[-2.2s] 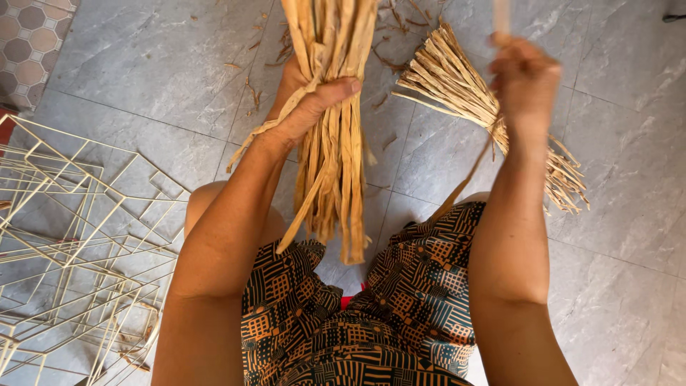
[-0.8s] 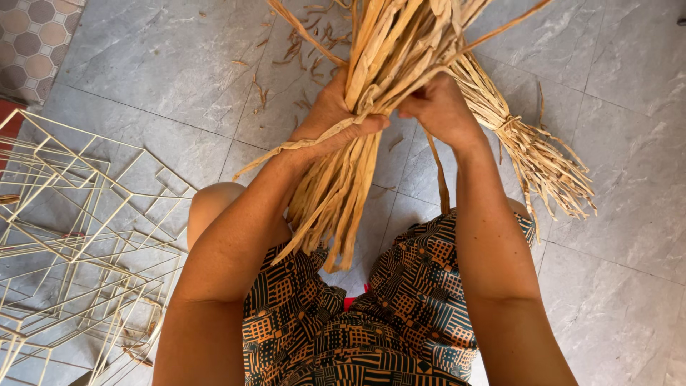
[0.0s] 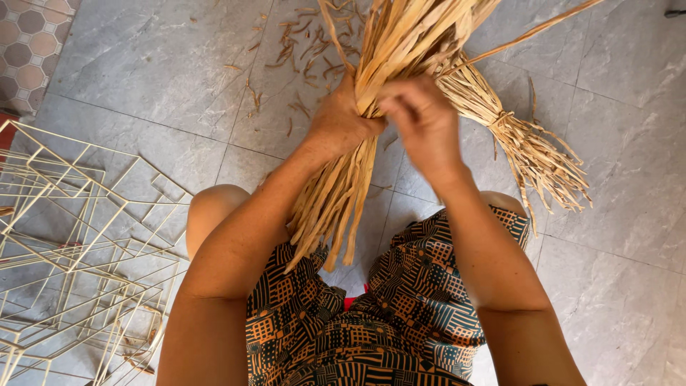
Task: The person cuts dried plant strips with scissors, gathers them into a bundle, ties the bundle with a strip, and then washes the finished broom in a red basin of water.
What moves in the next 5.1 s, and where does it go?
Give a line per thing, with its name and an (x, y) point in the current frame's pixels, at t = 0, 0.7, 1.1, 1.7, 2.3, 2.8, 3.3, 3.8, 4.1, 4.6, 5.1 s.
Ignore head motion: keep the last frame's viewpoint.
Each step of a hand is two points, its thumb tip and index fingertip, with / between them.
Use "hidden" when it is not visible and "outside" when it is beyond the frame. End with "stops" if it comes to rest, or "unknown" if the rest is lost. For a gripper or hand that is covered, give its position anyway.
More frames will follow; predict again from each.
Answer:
large bundle of dried plant strips: (364, 107) (379, 108) (410, 106) (390, 163) (389, 183) (386, 179) (396, 179) (395, 180) (389, 187) stops
dried plant strip for tying: (377, 105) (440, 117) (437, 138) (413, 153) (396, 167) (397, 186) (401, 187) (399, 177) (392, 192) (393, 188) (387, 187)
left hand: (388, 121)/(368, 69) (404, 116)/(389, 64) (413, 140)/(405, 75) (373, 174)/(382, 150) (396, 185)/(389, 166) (385, 177)/(384, 166) (393, 180)/(393, 166) (391, 175)/(390, 160) (390, 182)/(391, 173) (395, 184)/(377, 128) (368, 202)/(349, 160)
right hand: (385, 95)/(385, 89) (462, 153)/(479, 117) (447, 152)/(438, 141) (419, 168)/(422, 155) (386, 169)/(379, 156) (398, 186)/(361, 159) (419, 186)/(428, 180) (416, 144)/(420, 133) (408, 215)/(426, 211) (383, 161)/(397, 154) (396, 168)/(400, 159)

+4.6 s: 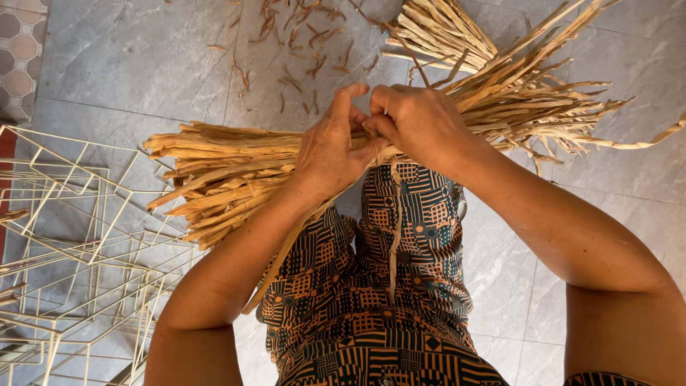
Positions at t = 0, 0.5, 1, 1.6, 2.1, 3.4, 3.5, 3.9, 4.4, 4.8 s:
large bundle of dried plant strips: (377, 145) (375, 146) (366, 163) (364, 167) (364, 168) (377, 164) (366, 151) (421, 27) (495, 76) (479, 89)
left hand: (385, 146)/(361, 90) (361, 167)/(339, 128) (372, 186)/(344, 150) (371, 187)/(344, 156) (370, 189)/(346, 153) (359, 208)/(345, 134) (344, 192)/(329, 131) (372, 82)/(379, 11) (457, 95)/(495, 59) (442, 110)/(481, 59)
right hand: (371, 124)/(384, 115) (385, 130)/(388, 120) (368, 157)/(380, 136) (353, 148)/(360, 128) (375, 145)/(375, 137) (460, 131)/(457, 118) (554, 127)/(552, 121) (462, 194)/(474, 191) (446, 191)/(479, 197) (443, 198)/(473, 204)

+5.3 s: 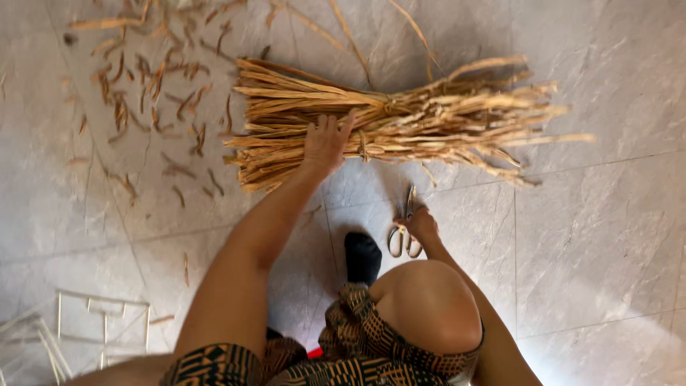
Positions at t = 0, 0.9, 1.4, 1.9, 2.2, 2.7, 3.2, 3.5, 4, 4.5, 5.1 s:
large bundle of dried plant strips: (362, 145) (340, 192) (340, 192) (340, 192) (340, 192) (340, 192) (340, 192) (340, 194) (313, 198) (234, 291) (161, 284)
long twisted dried plant strip: (348, 38) (328, 41) (270, 23) (237, 124) (171, 138) (179, 124) (350, 148) (503, 146) (589, 176) (273, 238) (268, 257)
left hand: (340, 156)/(352, 107) (328, 110)/(326, 88) (297, 78)/(308, 47) (260, 122)/(251, 116) (176, 138)/(174, 132) (181, 130)/(193, 125) (324, 62)/(350, 56) (343, 201)/(313, 149) (309, 242)/(303, 196) (260, 292)/(239, 211) (190, 262)/(179, 217)
right hand: (388, 220)/(423, 212) (388, 220)/(423, 214) (390, 222)/(423, 216) (395, 223)/(423, 220) (395, 220)/(417, 221) (382, 210)/(400, 202) (321, 228)/(311, 218) (424, 156)/(419, 148) (537, 171)/(532, 148) (260, 278)/(251, 269) (187, 290)/(196, 261)

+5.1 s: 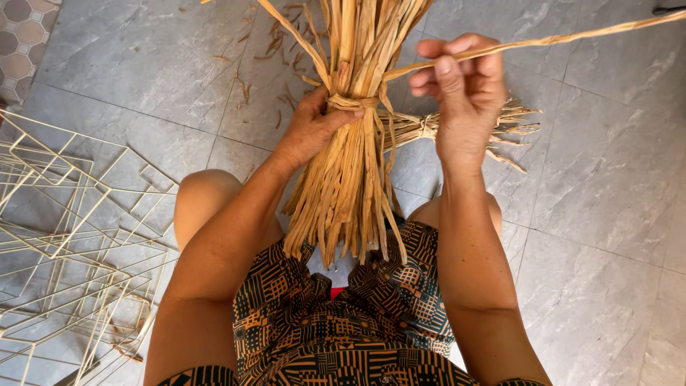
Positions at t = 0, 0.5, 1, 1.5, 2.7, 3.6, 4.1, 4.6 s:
large bundle of dried plant strips: (352, 105) (335, 105) (334, 103) (333, 104) (337, 111) (340, 109) (344, 106) (332, 99)
long twisted dried plant strip: (525, 44) (505, 93) (505, 113) (503, 143) (470, 54) (402, 50) (391, 46) (370, 42)
left hand: (358, 114)/(356, 90) (348, 112)/(340, 87) (356, 114)/(336, 81) (351, 114)/(335, 88) (349, 121)/(333, 87) (347, 113)/(336, 84) (342, 107)/(339, 84) (333, 93)/(329, 69)
right hand: (460, 55)/(462, 50) (391, 76)/(390, 67) (376, 85)/(385, 77) (369, 89)/(379, 85) (354, 97)/(359, 89) (363, 88)/(364, 81) (367, 83)/(363, 90) (364, 92)/(370, 94)

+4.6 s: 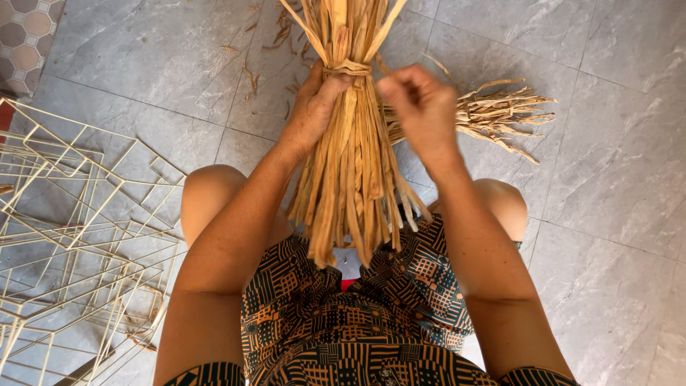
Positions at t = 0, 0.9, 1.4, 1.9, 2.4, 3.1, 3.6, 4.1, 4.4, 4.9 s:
large bundle of dried plant strips: (347, 86) (312, 78) (416, 117) (411, 144) (395, 158) (259, 20) (242, 10) (213, 2) outside (230, 59)
metal scissors: hidden hidden (444, 209) (440, 209) (458, 205) (468, 48) (42, 175) (66, 177) (43, 187) hidden
left hand: (348, 80)/(342, 56) (318, 45)/(300, 25) (423, 135)/(419, 104) (402, 166)/(414, 110) (386, 176)/(392, 134) (277, 38)/outside (263, 21)/(212, 6) (232, 18)/(191, 12) (244, 19)/(205, 7) (245, 71)/(227, 45)
right hand: (380, 79)/(386, 82) (371, 157)/(368, 145) (477, 186)/(476, 183) (423, 221)/(449, 201) (462, 218)/(470, 203) (479, 101)/(483, 60) (117, 155)/(63, 147) (124, 152)/(71, 149) (98, 144)/(51, 134) (383, 76)/(385, 59)

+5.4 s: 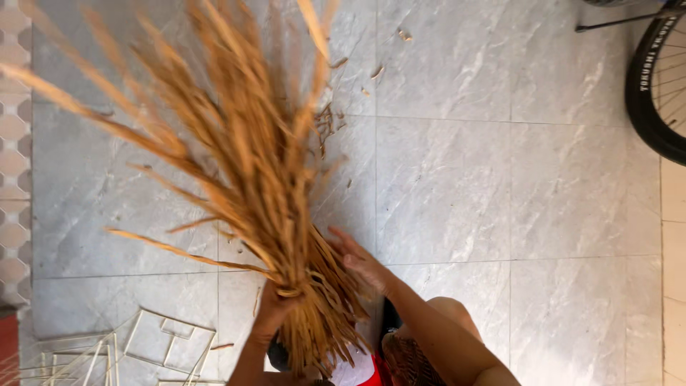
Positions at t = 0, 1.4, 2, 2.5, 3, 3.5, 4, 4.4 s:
large bundle of dried plant strips: (277, 247) hidden hidden outside outside outside outside hidden
smaller tied bundle of dried plant strips: (334, 273) outside outside outside outside outside outside outside
right hand: (341, 259)/(328, 225) outside outside outside outside outside outside outside

